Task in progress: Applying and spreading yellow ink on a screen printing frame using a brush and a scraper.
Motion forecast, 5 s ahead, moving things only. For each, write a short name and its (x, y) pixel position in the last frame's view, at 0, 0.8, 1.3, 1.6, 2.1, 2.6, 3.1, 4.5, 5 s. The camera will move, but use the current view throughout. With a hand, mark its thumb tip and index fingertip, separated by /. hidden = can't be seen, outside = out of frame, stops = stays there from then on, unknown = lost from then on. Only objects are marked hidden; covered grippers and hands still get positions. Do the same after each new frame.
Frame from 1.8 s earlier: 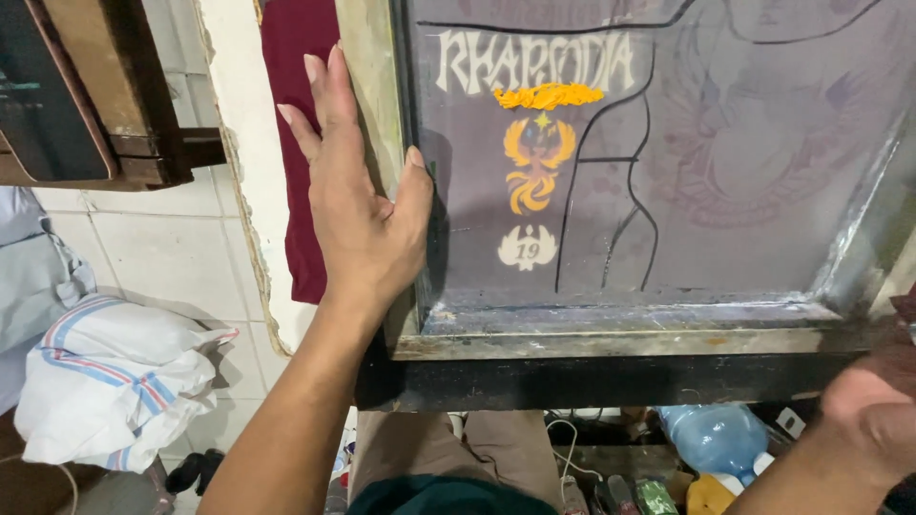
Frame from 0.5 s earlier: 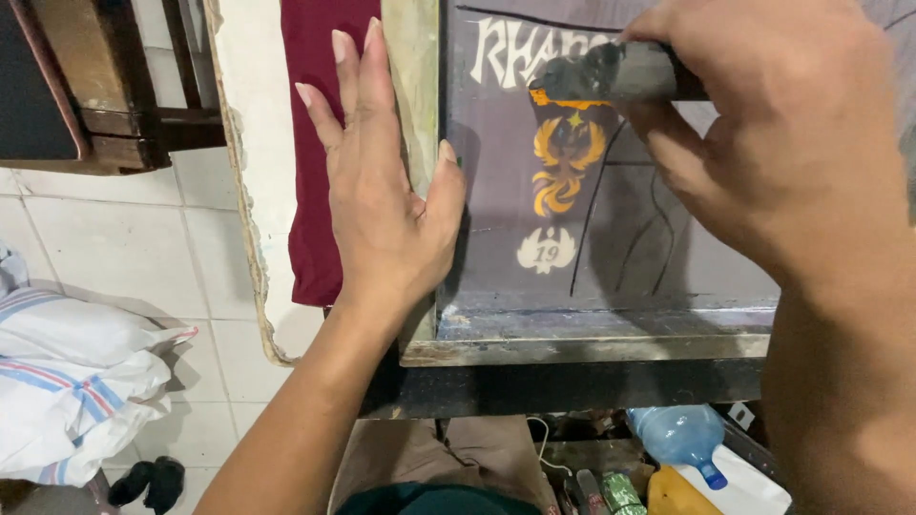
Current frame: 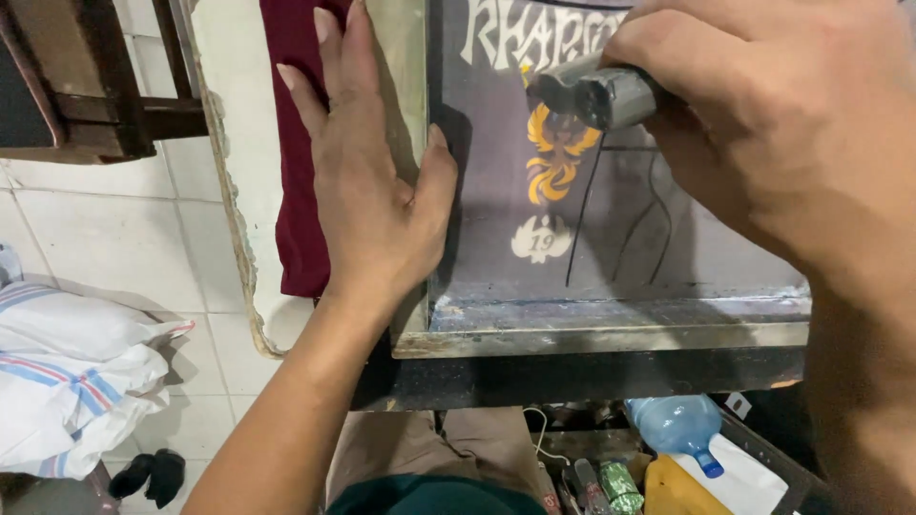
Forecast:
wooden screen printing frame: (680, 112) (685, 111) (713, 83) (707, 84) (704, 87) (703, 92) (689, 98) (691, 98) (680, 100)
small dark gray squeegee scraper: (594, 94) (637, 59) (647, 21) (644, 23) (667, 25) (660, 39) (641, 58) (622, 95) (594, 170)
left hand: (434, 136)/(352, 17) (432, 139)/(352, 17) (459, 136)/(371, 11) (455, 133)/(367, 14) (459, 130)/(372, 11) (469, 134)/(375, 12) (452, 132)/(369, 11) (440, 141)/(366, 13) (436, 138)/(364, 20)
right hand: (672, 76)/(621, 57) (649, 93)/(671, 54) (653, 59)/(684, 2) (648, 55)/(680, 19) (689, 42)/(668, 30) (667, 56)/(698, 45) (658, 73)/(671, 51) (655, 118)/(655, 93) (587, 168)/(610, 146)

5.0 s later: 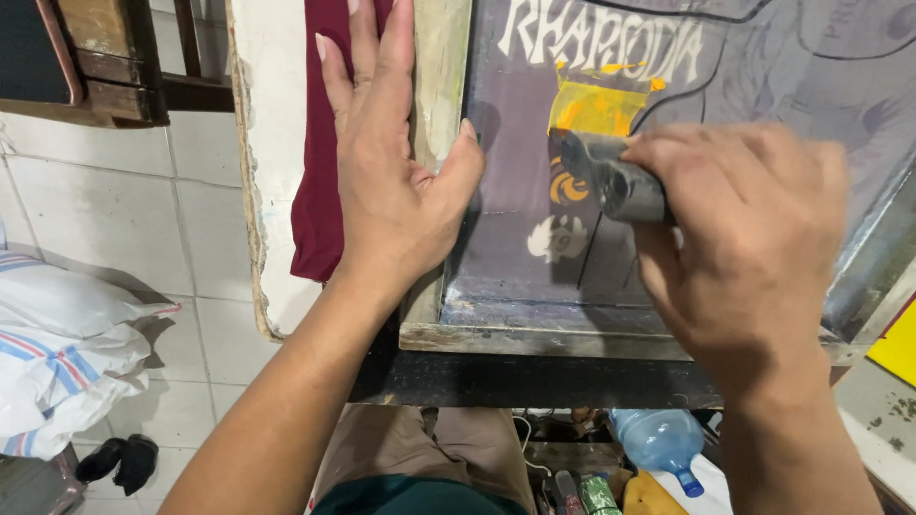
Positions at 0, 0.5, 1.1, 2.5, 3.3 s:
wooden screen printing frame: (708, 112) (706, 112) (705, 104) (688, 97) (688, 99)
small dark gray squeegee scraper: (615, 175) (588, 245) (688, 222) (664, 95) (633, 178)
right hand: (609, 172)/(634, 152) (645, 244)/(609, 232) (724, 250)/(702, 190) (679, 101)/(679, 67) (657, 159)/(654, 161)

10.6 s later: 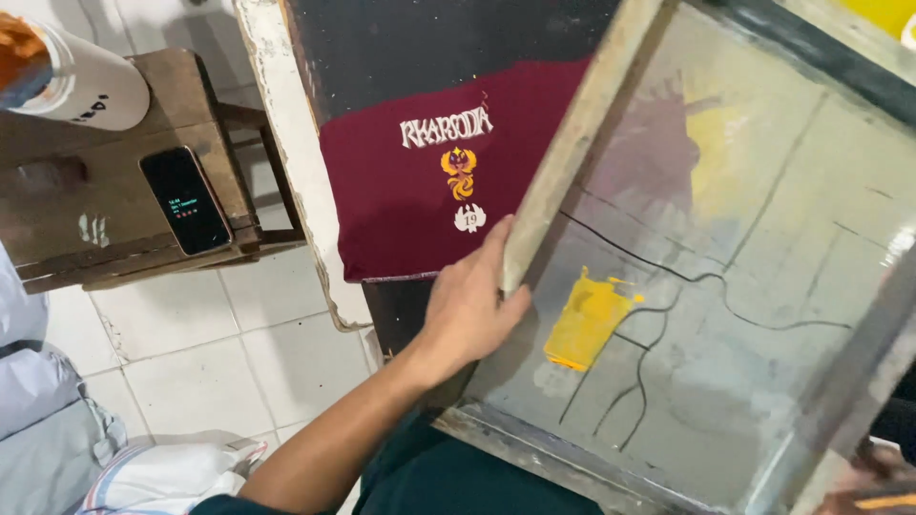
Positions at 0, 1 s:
wooden screen printing frame: (730, 272) (708, 499)
left hand: (525, 294)/(509, 217) outside/(527, 421)

